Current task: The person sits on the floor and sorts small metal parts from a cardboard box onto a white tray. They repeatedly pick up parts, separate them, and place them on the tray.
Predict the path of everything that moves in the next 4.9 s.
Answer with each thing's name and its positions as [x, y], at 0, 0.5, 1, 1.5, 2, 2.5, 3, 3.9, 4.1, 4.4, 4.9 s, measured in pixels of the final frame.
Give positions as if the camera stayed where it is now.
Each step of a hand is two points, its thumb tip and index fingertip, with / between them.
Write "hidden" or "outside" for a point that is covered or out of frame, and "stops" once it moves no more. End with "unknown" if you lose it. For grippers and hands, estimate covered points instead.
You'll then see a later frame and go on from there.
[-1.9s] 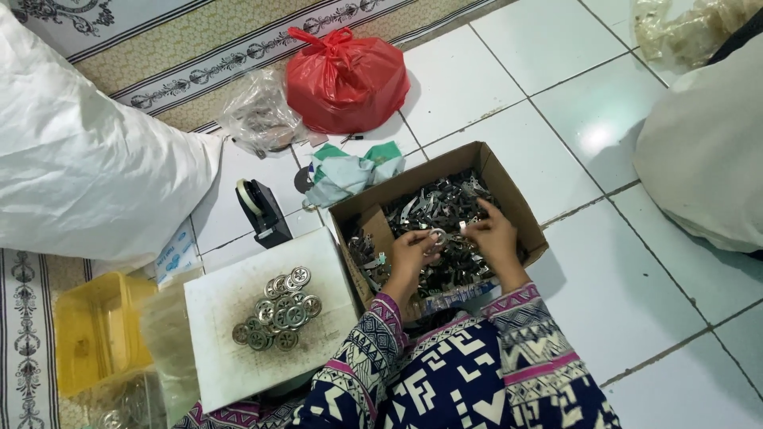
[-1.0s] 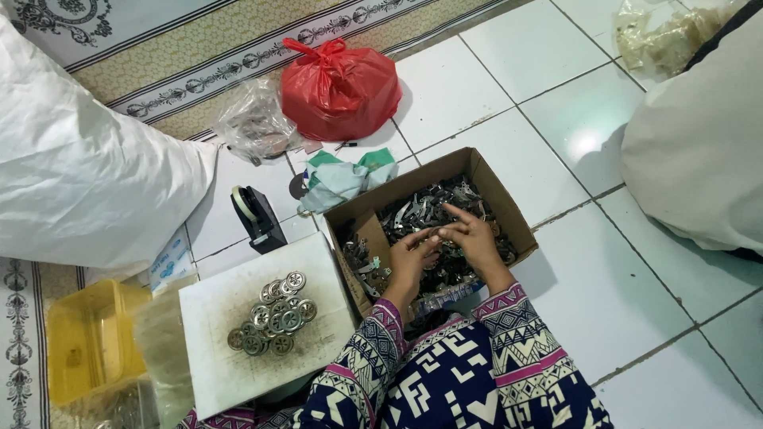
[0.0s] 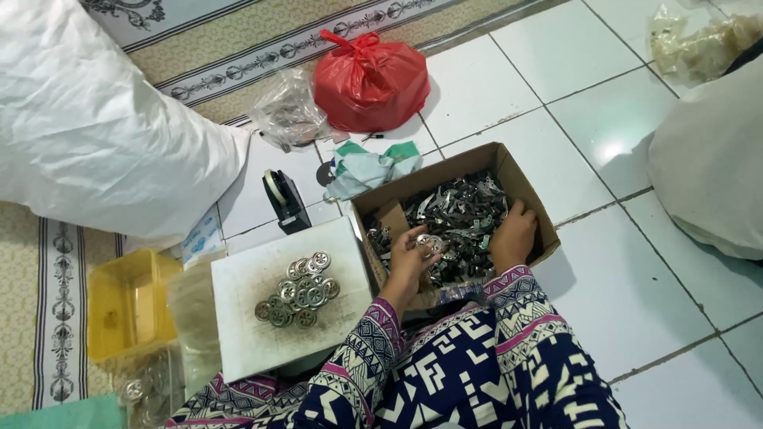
round spoked metal discs: [429, 245] [414, 246] [316, 278] [288, 289] hidden hidden hidden hidden hidden hidden hidden
round spoked metal discs: hidden hidden hidden hidden hidden hidden hidden hidden [397, 222] [387, 224] [409, 237]
left hand: [431, 248]/[424, 229] [415, 251]/[405, 235] [308, 289]/[305, 268] [256, 298]/[244, 282] [343, 271]/[347, 262] [408, 282]/[397, 285] [376, 240]/[374, 242] [386, 231]/[391, 217] [395, 219]/[396, 210] [384, 221]/[382, 215] [405, 231]/[405, 219]
right hand: [508, 231]/[520, 206] [433, 246]/[440, 209] [322, 283]/[326, 249] [299, 283]/[289, 266] [396, 235]/[386, 214] [413, 269]/[401, 231] [440, 222]/[441, 204] [434, 270]/[418, 230] [427, 265]/[407, 230] [417, 271]/[403, 233] [426, 264]/[415, 238]

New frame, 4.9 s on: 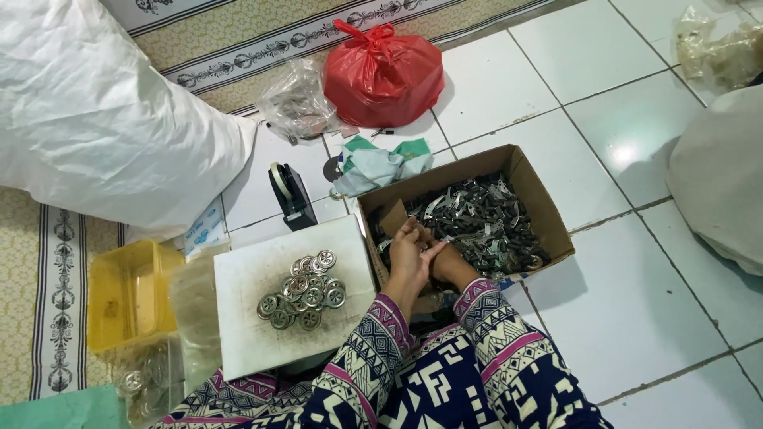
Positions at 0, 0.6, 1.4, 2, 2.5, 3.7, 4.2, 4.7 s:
round spoked metal discs: [420, 238] [443, 236] [443, 235] [433, 225] [413, 232] [304, 288] [286, 294] hidden
left hand: [416, 232]/[416, 219] [450, 235]/[436, 226] [439, 224]/[434, 226] [433, 223]/[425, 226] [414, 230]/[403, 234] [298, 292]/[282, 290] [258, 282]/[262, 271] [250, 285]/[246, 271]
right hand: [435, 267]/[424, 239] [456, 244]/[463, 209] [459, 236]/[476, 183] [441, 227]/[462, 186] [429, 255]/[421, 223] [306, 277]/[324, 240] [297, 276]/[293, 244] [299, 287]/[288, 254]

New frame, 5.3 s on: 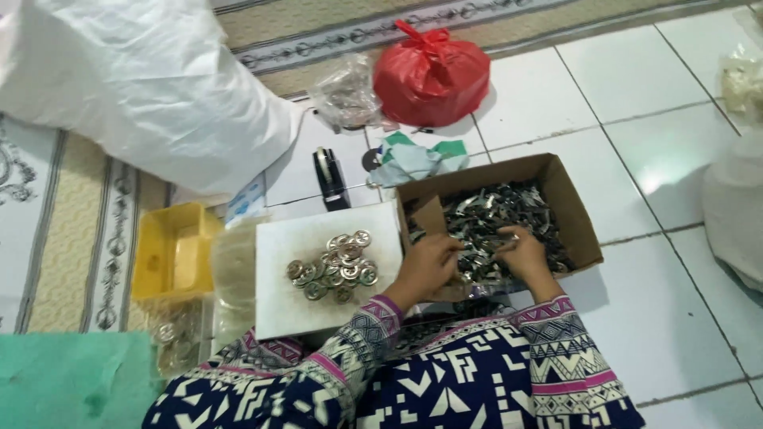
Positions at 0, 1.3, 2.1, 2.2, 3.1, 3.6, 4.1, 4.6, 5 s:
round spoked metal discs: hidden hidden [465, 238] [467, 234] [476, 223] [481, 227] [452, 233] [442, 239] [457, 230]
left hand: [455, 255]/[463, 246] [444, 277]/[450, 282] [469, 239]/[461, 241] [470, 234]/[463, 237] [476, 225]/[474, 218] [474, 223]/[475, 212] [448, 225]/[442, 218] [438, 229]/[435, 227] [455, 230]/[447, 220]
right hand: [496, 258]/[497, 233] [467, 261]/[464, 242] [498, 226]/[521, 201] [494, 227]/[506, 206] [493, 226]/[511, 192] [497, 226]/[521, 189] [470, 243]/[475, 215] [466, 245]/[472, 211] [471, 231]/[485, 202]

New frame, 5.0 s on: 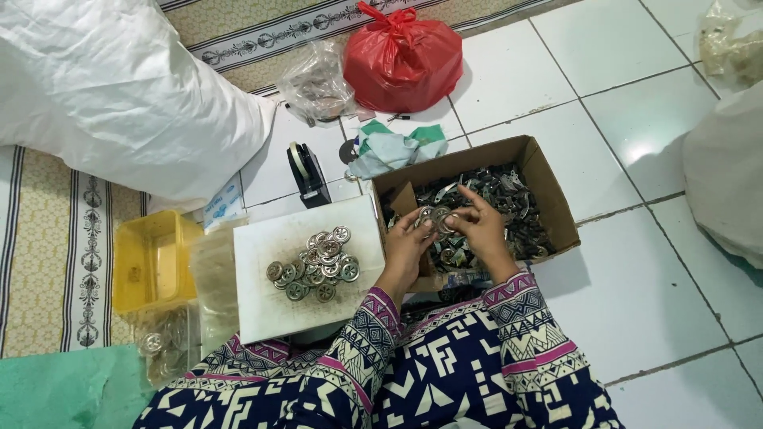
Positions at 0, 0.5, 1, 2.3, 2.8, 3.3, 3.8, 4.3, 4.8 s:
round spoked metal discs: [433, 219] [360, 242] [291, 260] hidden hidden hidden hidden hidden hidden
round spoked metal discs: hidden hidden hidden hidden [437, 228] [451, 218] [446, 215] [423, 215] [430, 215]
left hand: [430, 220]/[423, 209] [363, 249]/[348, 233] [277, 268]/[277, 254] [428, 256]/[431, 250] [431, 234]/[430, 229] [449, 220]/[443, 213] [446, 213]/[443, 204] [422, 211]/[419, 207] [436, 213]/[429, 205]
right hand: [447, 220]/[460, 188] [380, 243]/[389, 199] [303, 256]/[302, 223] [445, 258]/[445, 233] [454, 242]/[449, 224] [463, 215]/[476, 189] [462, 204]/[468, 186] [448, 230]/[453, 195] [480, 205]/[488, 182]

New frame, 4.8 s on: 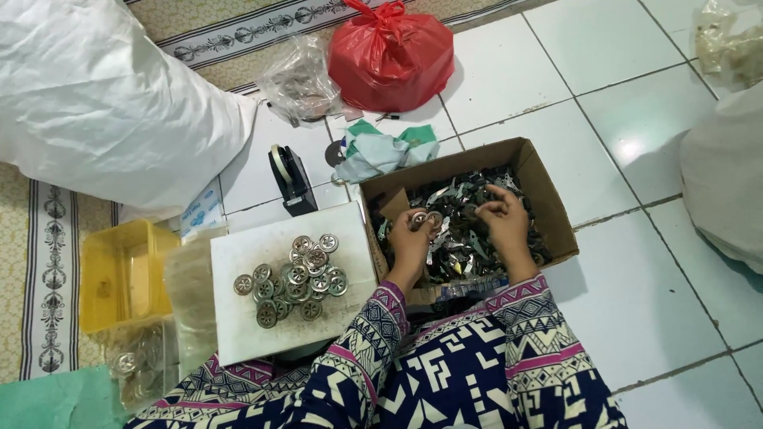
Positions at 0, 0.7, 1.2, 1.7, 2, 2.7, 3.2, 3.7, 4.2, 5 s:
round spoked metal discs: [426, 222] [394, 227] [279, 288] [279, 287] hidden hidden hidden hidden hidden hidden
left hand: [431, 221]/[424, 211] [399, 230]/[391, 218] [265, 286]/[258, 274] [263, 286]/[257, 274] [292, 271]/[291, 255] [455, 246]/[461, 227] [474, 268]/[471, 235] [459, 259]/[463, 240] [470, 266]/[473, 245] [459, 245]/[450, 234]
right hand: [478, 212]/[486, 187] [408, 227]/[417, 192] [284, 286]/[283, 246] [282, 288]/[270, 264] [293, 298]/[295, 257] [513, 226]/[518, 214] [475, 213]/[502, 186] [526, 219]/[529, 204] [510, 218]/[518, 197] [484, 229]/[494, 197]

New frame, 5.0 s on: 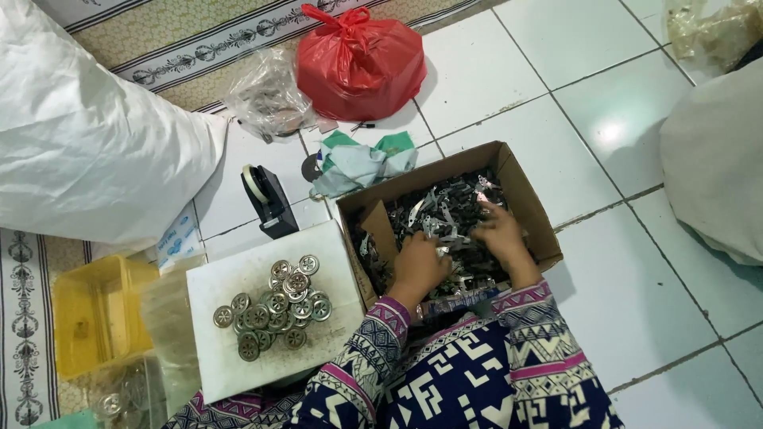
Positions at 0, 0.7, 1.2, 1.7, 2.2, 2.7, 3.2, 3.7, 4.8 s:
round spoked metal discs: hidden hidden [444, 239] [440, 247] [434, 241] [431, 238] [441, 235] [412, 236] [409, 266]
left hand: [447, 259]/[438, 247] [462, 272]/[459, 273] [447, 237]/[444, 234] [444, 246]/[438, 236] [425, 228]/[431, 230] [427, 239]/[426, 225] [433, 234]/[433, 226] [407, 235]/[405, 226] [407, 266]/[407, 253]
right hand: [473, 237]/[481, 203] [465, 254]/[490, 222] [467, 220]/[489, 189] [482, 249]/[482, 226] [440, 233]/[448, 195] [449, 218]/[469, 187] [460, 243]/[463, 211] [467, 234]/[488, 196] [463, 219]/[499, 188]

